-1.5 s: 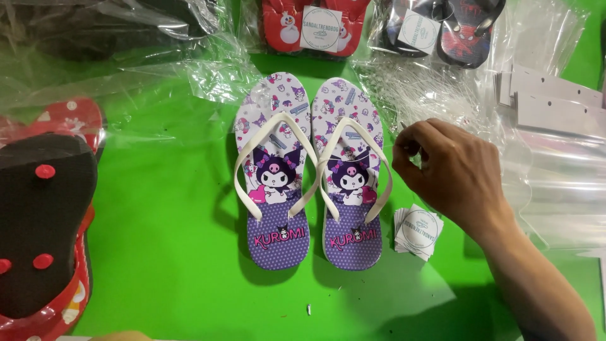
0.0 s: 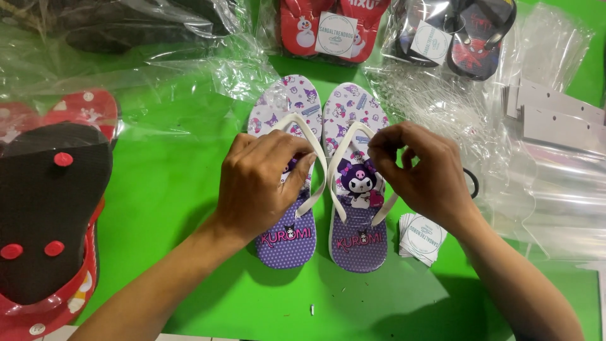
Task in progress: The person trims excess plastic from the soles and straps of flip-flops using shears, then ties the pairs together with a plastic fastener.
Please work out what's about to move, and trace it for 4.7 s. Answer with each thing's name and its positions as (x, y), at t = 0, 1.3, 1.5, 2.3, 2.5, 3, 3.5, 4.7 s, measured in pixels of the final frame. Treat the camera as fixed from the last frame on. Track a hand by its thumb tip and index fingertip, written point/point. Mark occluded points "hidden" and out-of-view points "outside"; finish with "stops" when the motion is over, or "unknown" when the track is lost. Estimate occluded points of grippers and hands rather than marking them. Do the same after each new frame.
clear plastic loop fastener: (350, 149) (333, 159) (333, 161) (334, 160) (333, 163) (332, 164) (332, 160) (335, 161)
left hand: (312, 153)/(310, 154) (330, 164)/(330, 160) (332, 164)/(330, 162) (327, 161)/(330, 159) (328, 162)/(332, 163) (328, 162)/(331, 166) (326, 160)/(330, 164) (332, 162)/(335, 162)
right hand: (375, 152)/(374, 147) (339, 163)/(339, 158) (339, 161)/(335, 163) (346, 159)/(346, 160) (342, 162)/(343, 164) (341, 162)/(340, 166) (340, 161)/(340, 161) (343, 159)/(344, 161)

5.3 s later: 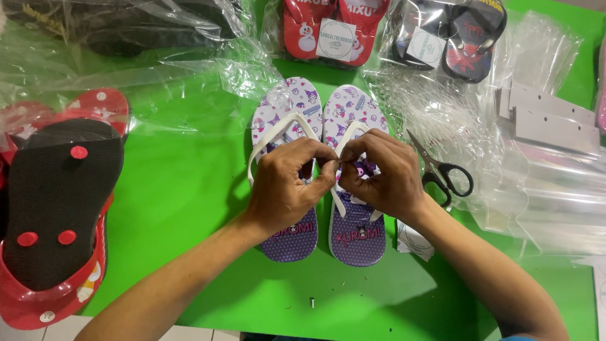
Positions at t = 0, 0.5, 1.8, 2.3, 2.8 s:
black-handled scissors: (438, 170) (438, 170) (442, 180) (461, 247) (456, 255)
left hand: (336, 160)/(338, 162) (327, 152)/(328, 154) (333, 194)/(330, 144) stops
right hand: (349, 156)/(343, 160) (343, 155)/(343, 132) (440, 196)/(441, 167) (454, 269)/(455, 228) (495, 213)/(505, 194)

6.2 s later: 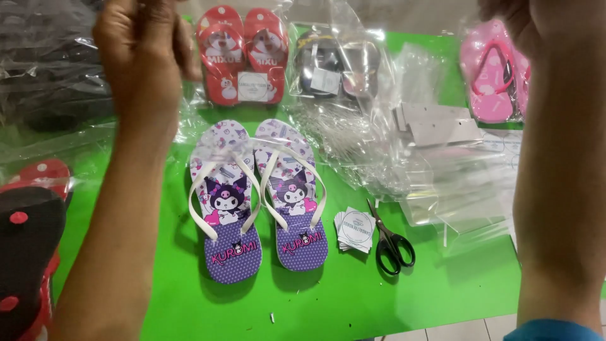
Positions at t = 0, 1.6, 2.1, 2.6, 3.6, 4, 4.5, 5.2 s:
clear plastic bag: (322, 85) (231, 141) (206, 142) (188, 124) (218, 148) (232, 173) (267, 206) (255, 212)
left hand: outside/(179, 26) outside/(17, 97) outside/(4, 54) outside/(18, 95) (42, 125)/(75, 145) (88, 185)/(108, 195) (244, 330)/(261, 330) (190, 231)/(126, 165)

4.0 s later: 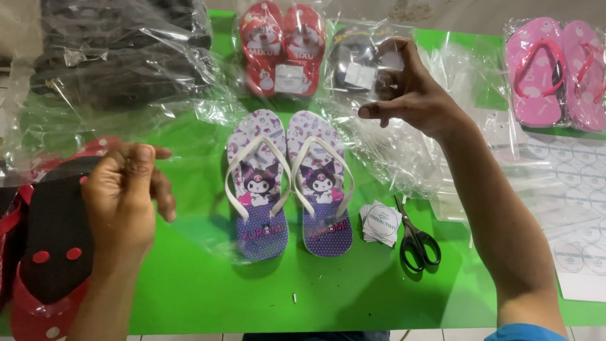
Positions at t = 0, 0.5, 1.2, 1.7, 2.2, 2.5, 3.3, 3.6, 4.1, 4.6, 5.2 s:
clear plastic bag: (270, 152) (297, 189) (286, 194) (297, 214) (294, 231) (293, 231) (291, 239) (289, 239) (286, 235) stops
left hand: (150, 152)/(163, 163) (269, 303)/(284, 306) (233, 197)/(182, 136) (246, 138)/(250, 143) (268, 170)/(275, 163) (269, 171)/(277, 162) (264, 166)/(274, 161) (259, 163)/(269, 171) (249, 155)/(261, 160) (259, 157)/(245, 169) (259, 159)/(243, 168)
right hand: (368, 110)/(376, 57) (338, 83)/(330, 73) (320, 117)/(316, 97) (315, 111)/(320, 86) (273, 158)/(275, 142) (274, 153)/(276, 147) (260, 150)/(263, 143) (263, 147)/(266, 147) (308, 99)/(306, 100) (307, 103)/(306, 100) (303, 138)/(309, 137)

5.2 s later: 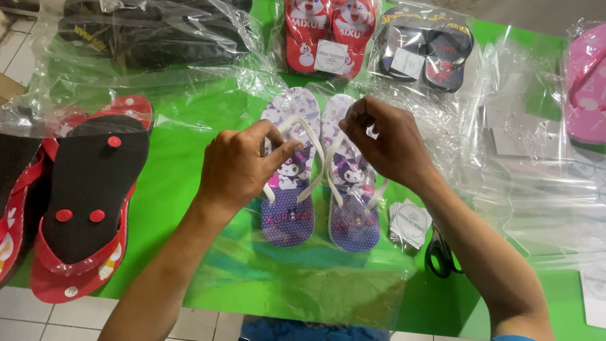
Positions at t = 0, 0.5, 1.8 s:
clear plastic bag: (312, 227) (312, 220) (302, 221)
left hand: (299, 143)/(278, 151) (304, 153)/(282, 138) (338, 191)/(341, 143)
right hand: (346, 126)/(353, 125) (350, 126)/(349, 128) (350, 158)/(359, 157)

